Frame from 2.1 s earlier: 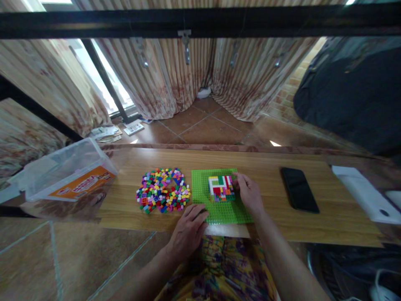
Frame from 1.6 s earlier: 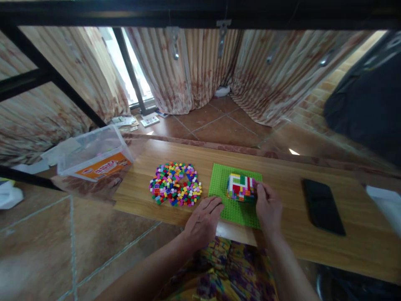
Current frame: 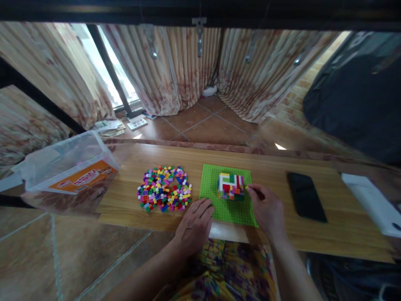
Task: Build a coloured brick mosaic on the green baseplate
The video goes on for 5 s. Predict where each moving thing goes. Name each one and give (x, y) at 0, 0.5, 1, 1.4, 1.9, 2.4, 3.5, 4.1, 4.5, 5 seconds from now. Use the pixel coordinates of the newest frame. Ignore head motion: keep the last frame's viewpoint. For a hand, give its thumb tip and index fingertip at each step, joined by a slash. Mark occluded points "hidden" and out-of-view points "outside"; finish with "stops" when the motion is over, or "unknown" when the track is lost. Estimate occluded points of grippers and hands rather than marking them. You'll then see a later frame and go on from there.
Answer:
small pale pink brick: hidden hidden hidden hidden hidden (191, 187) (247, 192) (243, 188) stops
left hand: (211, 219)/(216, 209) (211, 219)/(217, 209) (212, 219)/(217, 210) (212, 219)/(217, 210) (212, 220)/(217, 210) (213, 221)/(215, 217) (211, 218)/(217, 209) stops
right hand: (248, 188)/(246, 188) (244, 184)/(242, 182) (244, 181)/(243, 180) (243, 181)/(244, 180) (248, 182)/(246, 181) (195, 189)/(190, 190) (248, 193)/(246, 192) (248, 191)/(242, 189) (244, 190)/(239, 188) (245, 190)/(243, 187)

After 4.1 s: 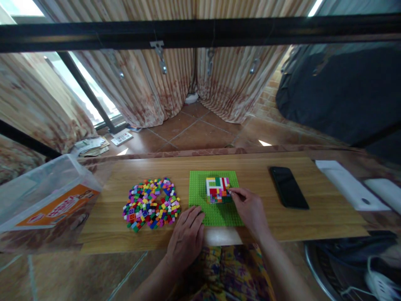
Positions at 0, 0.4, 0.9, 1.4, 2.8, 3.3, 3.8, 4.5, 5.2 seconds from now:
small toy brick: hidden hidden hidden hidden (177, 215) (205, 202) (233, 189) (226, 188) (226, 186)
right hand: (234, 192)/(228, 191) (230, 193)/(226, 191) (231, 191)/(230, 188) (231, 191)/(230, 187) (181, 214)/(179, 217) (186, 210)/(183, 214) (235, 190)/(234, 190) (226, 187)/(226, 187) (228, 185)/(227, 188)

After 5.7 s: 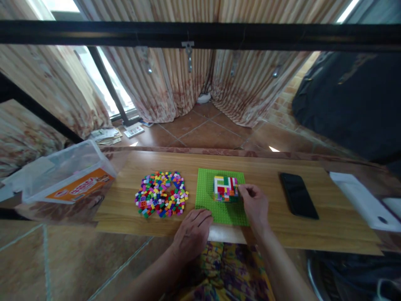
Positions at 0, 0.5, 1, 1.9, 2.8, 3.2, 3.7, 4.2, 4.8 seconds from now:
small yellow brick: hidden hidden hidden (204, 212) (242, 192) (239, 187) (237, 185) (241, 185) (237, 184)
right hand: (240, 185)/(240, 189) (193, 201)/(189, 201) (188, 194)/(185, 195) (208, 213)/(205, 216) (243, 194)/(239, 191) (239, 188)/(237, 186) (238, 188)/(236, 185) (242, 185)/(239, 184) (238, 183)/(235, 183)

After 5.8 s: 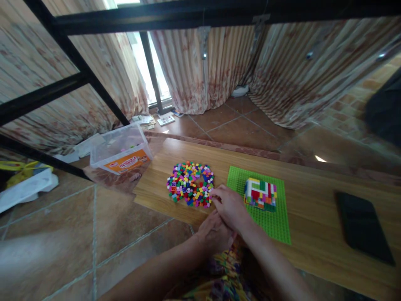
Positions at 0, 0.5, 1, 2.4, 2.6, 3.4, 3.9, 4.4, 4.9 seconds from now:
small toy brick: hidden hidden (228, 202) (278, 198) (280, 197) (272, 193) hidden hidden hidden
right hand: (214, 197)/(208, 200) (201, 203)/(200, 202) (230, 202)/(223, 201) (281, 197)/(279, 196) (283, 197)/(281, 196) (276, 192)/(272, 194) (293, 198)/(287, 198) (214, 203)/(209, 207) (214, 204)/(211, 206)

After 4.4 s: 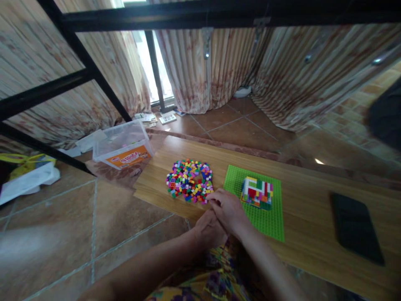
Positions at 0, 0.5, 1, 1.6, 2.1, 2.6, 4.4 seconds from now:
small yellow brick: hidden hidden hidden (276, 203) (271, 195) (272, 196) hidden
left hand: (231, 225)/(231, 223) (232, 226)/(233, 223) (232, 225)/(232, 223) (232, 224)/(240, 217) (232, 223)/(240, 216) (232, 223)/(240, 217) (228, 229)/(233, 221)
right hand: (211, 200)/(206, 203) (211, 200)/(208, 202) (212, 197)/(210, 202) (276, 202)/(275, 201) (271, 197)/(271, 195) (271, 196)/(273, 194) (208, 202)/(207, 202)

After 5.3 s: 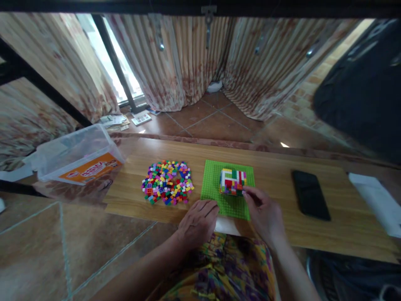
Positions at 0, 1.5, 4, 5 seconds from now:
right hand: (244, 192)/(241, 189) (245, 185)/(248, 183) (206, 194)/(201, 197) (246, 187)/(247, 185)

